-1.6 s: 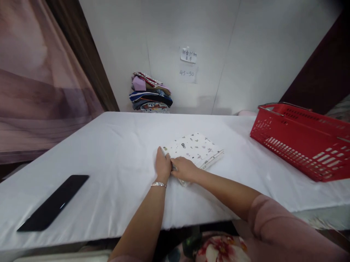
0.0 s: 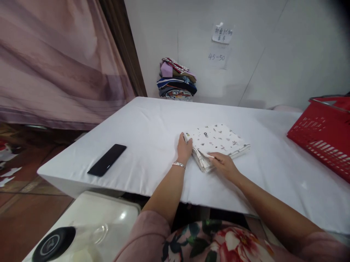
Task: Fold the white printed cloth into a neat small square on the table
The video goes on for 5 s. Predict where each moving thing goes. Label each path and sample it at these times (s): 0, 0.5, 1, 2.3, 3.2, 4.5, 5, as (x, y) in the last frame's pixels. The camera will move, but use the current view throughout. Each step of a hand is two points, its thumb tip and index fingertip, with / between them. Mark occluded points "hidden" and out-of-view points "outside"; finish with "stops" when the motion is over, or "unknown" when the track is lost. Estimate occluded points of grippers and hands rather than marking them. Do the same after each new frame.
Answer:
white printed cloth: (216, 144) (216, 144) (216, 144) (216, 144) (217, 142) (218, 155) (215, 154)
left hand: (191, 139)/(183, 132) (189, 139)/(183, 132) (188, 140)/(183, 132) (187, 134)/(183, 132) (199, 141)/(195, 135) (197, 146)/(192, 138) (198, 161)/(193, 151)
right hand: (211, 158)/(206, 156) (203, 171)/(200, 160) (203, 167)/(199, 160) (205, 171)/(198, 163) (206, 158)/(200, 148) (236, 148)/(241, 145) (238, 160)/(236, 153)

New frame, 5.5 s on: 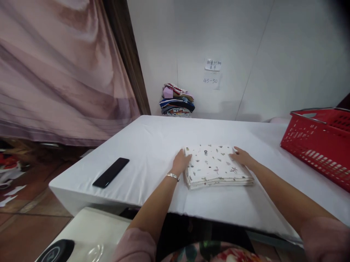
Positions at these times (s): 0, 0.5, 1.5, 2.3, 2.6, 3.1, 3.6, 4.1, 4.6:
white printed cloth: (215, 165) (214, 166) (213, 116) (206, 164) (204, 164) (204, 165) (207, 167) stops
right hand: (230, 154)/(234, 147) (226, 146)/(229, 141) (236, 118)/(245, 102) (242, 175)/(233, 168) (219, 177)/(214, 166) (219, 178)/(213, 169) (221, 144)/(222, 140) stops

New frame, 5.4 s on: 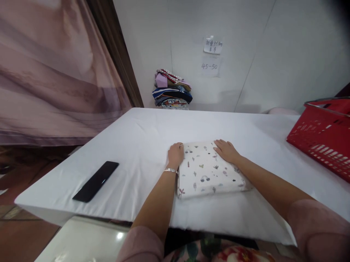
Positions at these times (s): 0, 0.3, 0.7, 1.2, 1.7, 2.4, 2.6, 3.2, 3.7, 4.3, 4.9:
white printed cloth: (208, 168) (209, 168) (207, 169) (209, 170) (210, 173) (207, 136) (202, 154) stops
left hand: (182, 146)/(183, 145) (182, 145)/(183, 145) (187, 145)/(184, 145) (195, 152)/(192, 145) (193, 157)/(195, 145) (187, 143)/(191, 140) (186, 175)/(193, 169) (196, 172)/(194, 166) (190, 170)/(192, 166) (198, 178)/(196, 170) (199, 170)/(196, 175)
right hand: (215, 148)/(213, 143) (213, 147)/(211, 142) (213, 149)/(211, 142) (215, 153)/(212, 148) (222, 154)/(214, 149) (234, 140)/(222, 130) (232, 172)/(219, 164) (226, 170)/(219, 162) (229, 168)/(219, 163) (231, 172)/(223, 165) (225, 168)/(219, 165)

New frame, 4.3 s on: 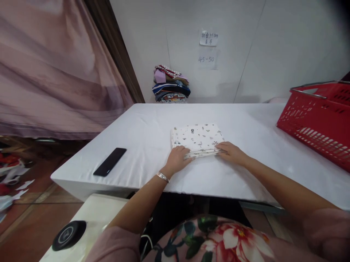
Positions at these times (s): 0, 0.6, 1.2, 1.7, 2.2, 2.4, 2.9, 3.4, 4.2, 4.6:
left hand: (192, 157)/(190, 151) (192, 150)/(190, 155) (192, 151)/(191, 153) (189, 150)/(190, 151) (190, 153)/(192, 155) (192, 154)/(193, 155) (192, 155)/(191, 156) (183, 156)/(182, 159) (174, 151)/(173, 154) (175, 144)/(173, 152)
right hand: (220, 152)/(214, 147) (215, 149)/(211, 147) (214, 146)/(211, 148) (217, 143)/(211, 144) (219, 149)/(213, 149) (219, 152)/(214, 150) (219, 151)/(214, 149) (221, 156)/(214, 150) (219, 158)/(216, 149) (221, 155)/(218, 148)

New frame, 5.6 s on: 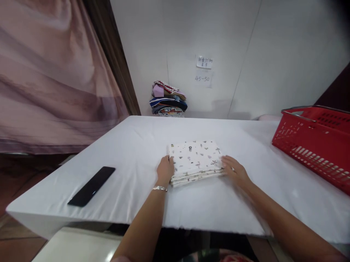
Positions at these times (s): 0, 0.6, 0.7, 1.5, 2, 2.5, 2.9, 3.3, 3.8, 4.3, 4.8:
left hand: (172, 157)/(171, 159) (171, 159)/(172, 159) (171, 159)/(172, 159) (171, 156)/(170, 156) (171, 149)/(171, 153) (170, 151)/(172, 154) (171, 152)/(171, 153) (170, 179)/(170, 182) (175, 185)/(173, 181) (173, 183)/(173, 180) (173, 182)/(171, 181)
right hand: (223, 164)/(220, 160) (205, 154)/(205, 148) (200, 151)/(200, 144) (181, 158)/(179, 150) (181, 158)/(180, 150) (178, 165)/(176, 158) (175, 174)/(173, 164) (176, 177)/(174, 174) (178, 176)/(176, 180) (176, 178)/(174, 179) (177, 175)/(176, 178)

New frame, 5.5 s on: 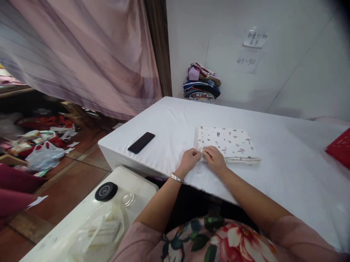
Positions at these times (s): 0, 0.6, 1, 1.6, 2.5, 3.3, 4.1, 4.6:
left hand: (200, 154)/(199, 157) (203, 158)/(199, 159) (202, 162)/(199, 159) (203, 158)/(199, 154) (199, 153)/(197, 149) (200, 159)/(199, 156) (201, 153)/(198, 159) (201, 154)/(198, 159)
right hand: (205, 153)/(201, 152) (205, 152)/(203, 151) (207, 152)/(205, 152) (204, 154)/(203, 155) (206, 155)/(202, 151) (205, 154)/(201, 150) (207, 162)/(202, 156) (261, 157)/(256, 157)

